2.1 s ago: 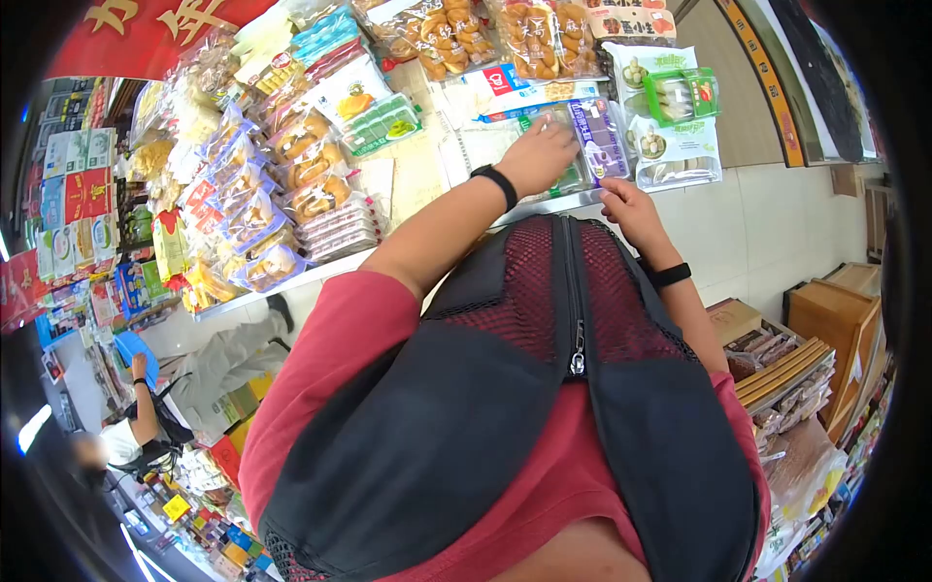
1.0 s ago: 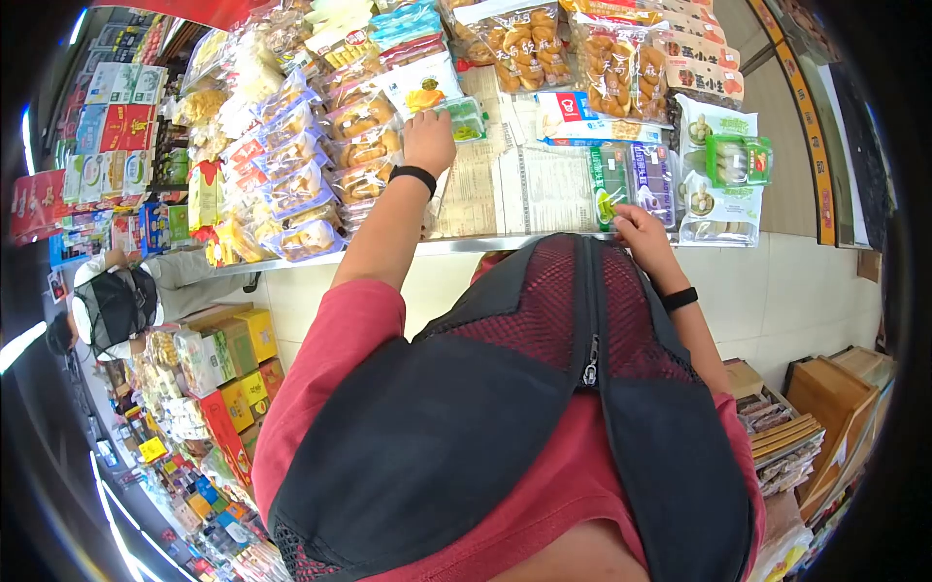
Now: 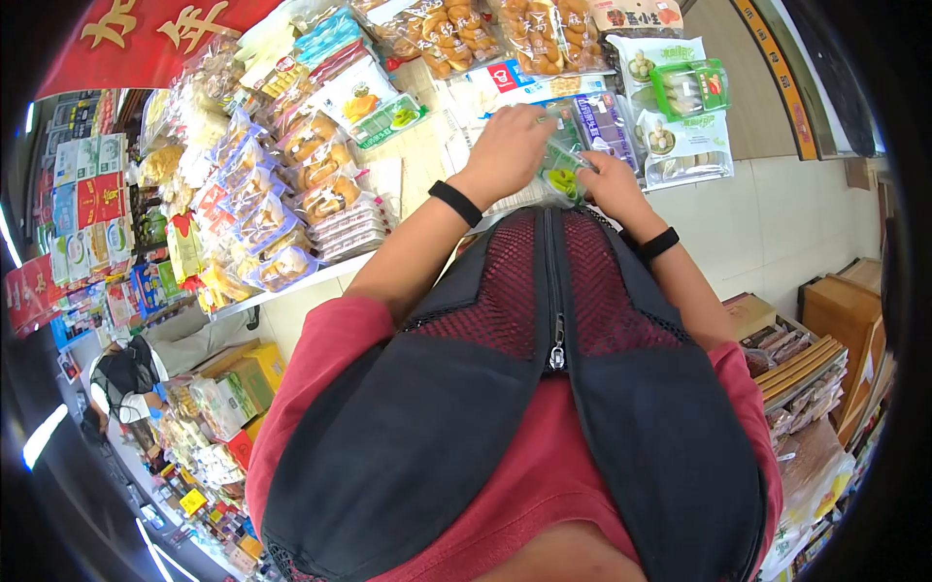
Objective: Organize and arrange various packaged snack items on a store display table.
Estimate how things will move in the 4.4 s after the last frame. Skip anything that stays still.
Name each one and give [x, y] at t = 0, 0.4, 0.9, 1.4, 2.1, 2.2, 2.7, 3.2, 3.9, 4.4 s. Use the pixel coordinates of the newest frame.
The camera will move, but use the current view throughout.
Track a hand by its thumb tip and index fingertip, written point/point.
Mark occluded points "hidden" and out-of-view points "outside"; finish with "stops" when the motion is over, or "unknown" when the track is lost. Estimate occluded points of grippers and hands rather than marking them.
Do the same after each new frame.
green-label snack pack: [387, 122] [387, 122] [387, 122] [387, 122] [391, 120] [394, 126] [463, 156] [507, 132] [557, 148] [560, 144]
left hand: [540, 149]/[552, 135] [548, 160]/[536, 152] [558, 159]/[551, 164] [507, 140]/[499, 135] [384, 127]/[383, 119] [384, 129]/[386, 123] [461, 156]/[462, 154] [486, 147]/[467, 146] [538, 151]/[531, 138] [549, 156]/[542, 153]
right hand: [577, 172]/[575, 157] [589, 165]/[582, 160] [607, 173]/[610, 160] [595, 186]/[599, 162] [594, 178]/[597, 155] [591, 174]/[591, 152] [493, 156]/[481, 125] [546, 134]/[538, 130] [606, 160]/[596, 143] [602, 159]/[592, 141]

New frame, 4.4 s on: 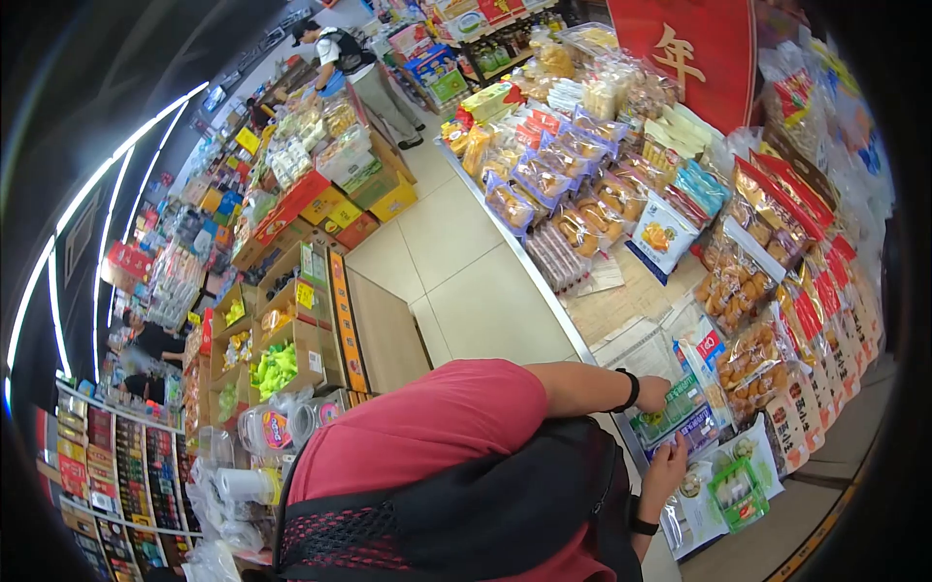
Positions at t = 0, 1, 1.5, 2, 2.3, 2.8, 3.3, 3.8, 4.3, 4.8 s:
maroon-label snack pack: [565, 247] [565, 247] [565, 247] [568, 257] [568, 260] [575, 285] [641, 357] [642, 366] [643, 351] [643, 351]
left hand: [658, 403]/[659, 397] [546, 262]/[570, 243] [547, 253]/[567, 244] [559, 256]/[576, 251] [558, 264]/[571, 265] [577, 283]/[580, 282] [603, 317]/[614, 311] [631, 365]/[632, 361] [626, 341]/[637, 334] [558, 254]/[567, 254]
right hand: [667, 443]/[679, 431] [623, 368]/[633, 363] [590, 327]/[601, 326] [605, 328]/[616, 328] [612, 340]/[623, 339] [607, 342]/[624, 336] [642, 379]/[648, 379] [630, 401]/[646, 409] [622, 398]/[636, 399] [607, 351]/[617, 347]

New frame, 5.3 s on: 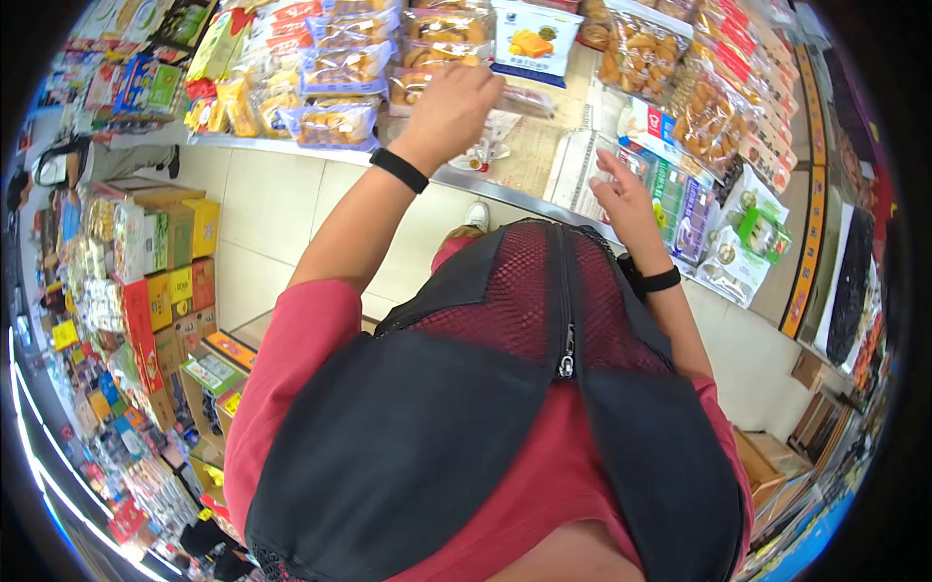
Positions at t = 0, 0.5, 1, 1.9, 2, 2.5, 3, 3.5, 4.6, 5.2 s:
maroon-label snack pack: [513, 97] [622, 189] [633, 185] [643, 188] [644, 187] [661, 182] [661, 182] [661, 182] hidden hidden
maroon-label snack pack: [455, 137] [455, 137] [455, 137] [455, 137] [455, 137] [480, 135] [615, 157] [657, 201] [672, 185] [672, 185]
left hand: [482, 97]/[495, 86] [593, 156]/[608, 139] [612, 185]/[601, 188] [610, 190]/[609, 165] [604, 185]/[601, 156] [468, 126]/[473, 122] [578, 141]/[584, 139] [608, 171]/[605, 159] [576, 161]/[572, 152] [474, 142]/[477, 137]
right hand: [593, 180]/[598, 152] [633, 205]/[630, 200] [641, 227]/[644, 223] [640, 230]/[649, 217] [641, 231]/[649, 218] [628, 213]/[632, 204] [619, 209]/[628, 186] [644, 224]/[638, 220] [636, 233]/[649, 215] [631, 213]/[639, 197]

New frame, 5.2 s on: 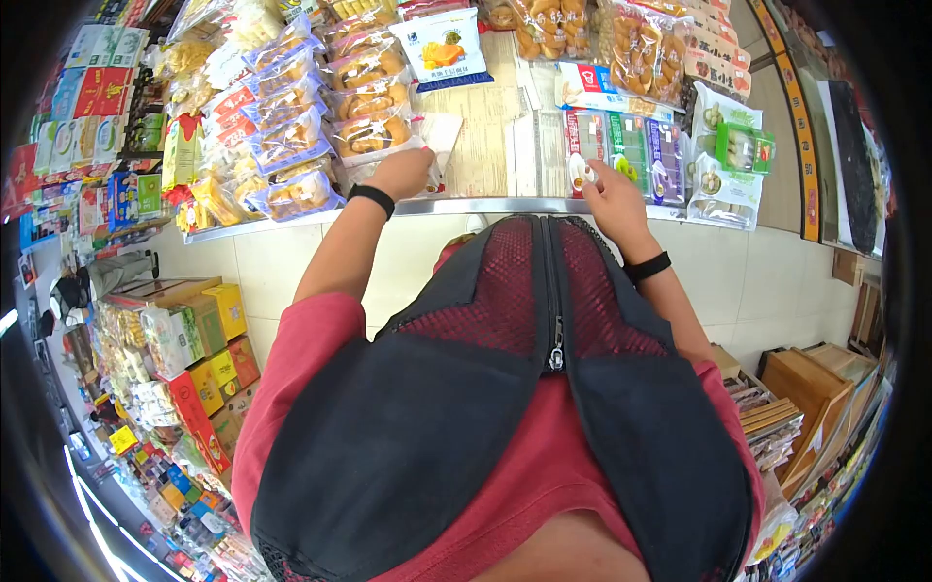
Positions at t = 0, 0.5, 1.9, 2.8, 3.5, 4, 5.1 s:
maroon-label snack pack: [418, 175] [571, 172] [593, 153] stops
white and navy bread bag: [443, 51] [443, 51] [443, 51] [443, 51] [443, 51] [443, 51] [454, 67]
left hand: [421, 167]/[424, 161] [560, 174]/[564, 160] [581, 140]/[571, 139] [100, 208]/[89, 146] [48, 291]/[35, 262] [120, 83]/[115, 55] [432, 52]/[440, 49]
right hand: [587, 181]/[592, 161] [565, 179]/[579, 176] [609, 191]/[620, 167] [607, 168]/[613, 148] [526, 170]/[536, 149] [510, 187]/[521, 167] [600, 224]/[609, 208]

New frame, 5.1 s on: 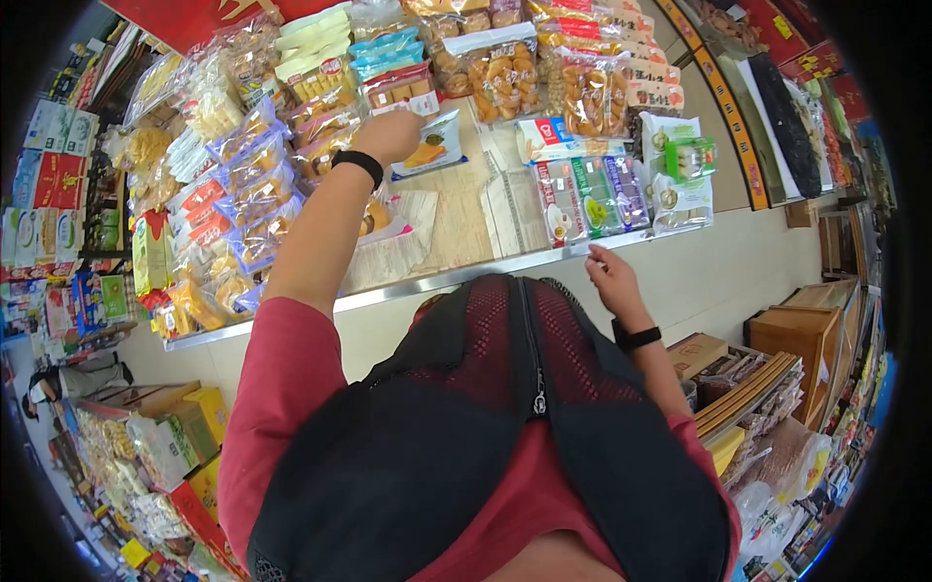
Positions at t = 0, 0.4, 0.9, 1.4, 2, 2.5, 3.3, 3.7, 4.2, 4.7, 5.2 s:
white and navy bread bag: [428, 147] [475, 202] [500, 219] [507, 218] [497, 212] [497, 212] [497, 212] hidden hidden hidden hidden
red bag of brown rolls: [402, 95] [402, 95] [402, 95] [402, 95] [402, 95] [413, 115] [494, 211] [494, 221] stops
blue bag of white rolls: [390, 63] [390, 63] [390, 63] [390, 63] [390, 63] [390, 63] [390, 63] [390, 63] [400, 87] [418, 110] [492, 183]
left hand: [406, 134]/[411, 130] [461, 175]/[454, 169] [488, 199]/[487, 193] [493, 197]/[488, 190] [454, 154]/[453, 145] [408, 103]/[398, 80] [500, 188]/[498, 179] [504, 198]/[499, 188] [407, 75]/[402, 50] [413, 103]/[410, 89] [498, 153]/[493, 146]
right hand: [585, 267]/[587, 251] [609, 244]/[606, 232] [633, 254]/[625, 255] [620, 236]/[603, 250] [632, 238]/[621, 237] [640, 231]/[625, 228] [644, 230]/[632, 241] stops

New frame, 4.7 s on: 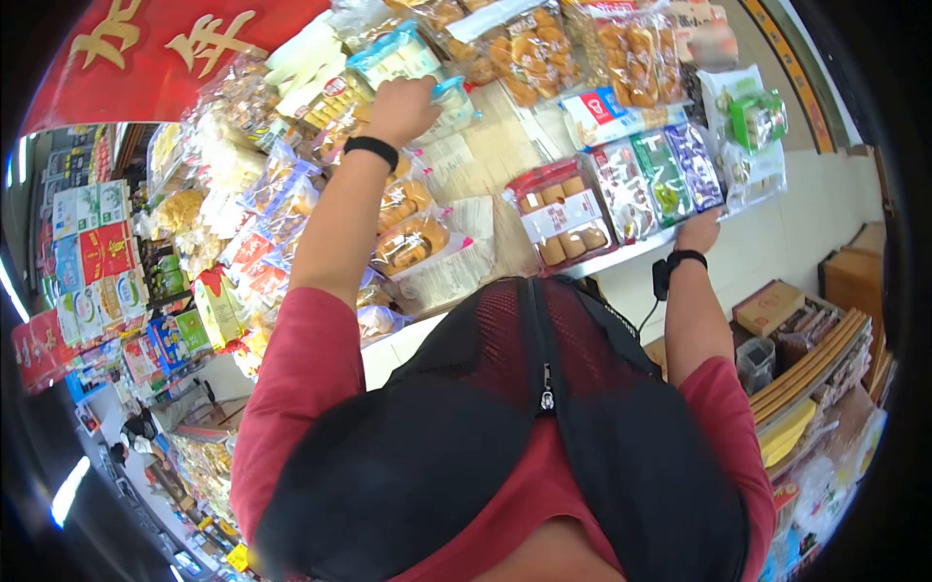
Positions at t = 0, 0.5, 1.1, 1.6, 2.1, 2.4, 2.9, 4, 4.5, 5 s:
blue bag of white rolls: [444, 111] [547, 192] [558, 214] stops
blue bag of white rolls: [398, 60] [398, 60] [398, 60] [409, 68] [434, 85] [482, 126] [570, 223] [561, 219] [563, 199] [414, 72]
left hand: [436, 107]/[427, 91] [546, 164]/[539, 148] [528, 146]/[518, 120] [396, 68]/[379, 39] [415, 90]/[404, 74] [438, 105]/[430, 81] [558, 182]/[554, 157] [551, 165]/[538, 163] [536, 139]/[527, 139] [394, 51]/[381, 47]

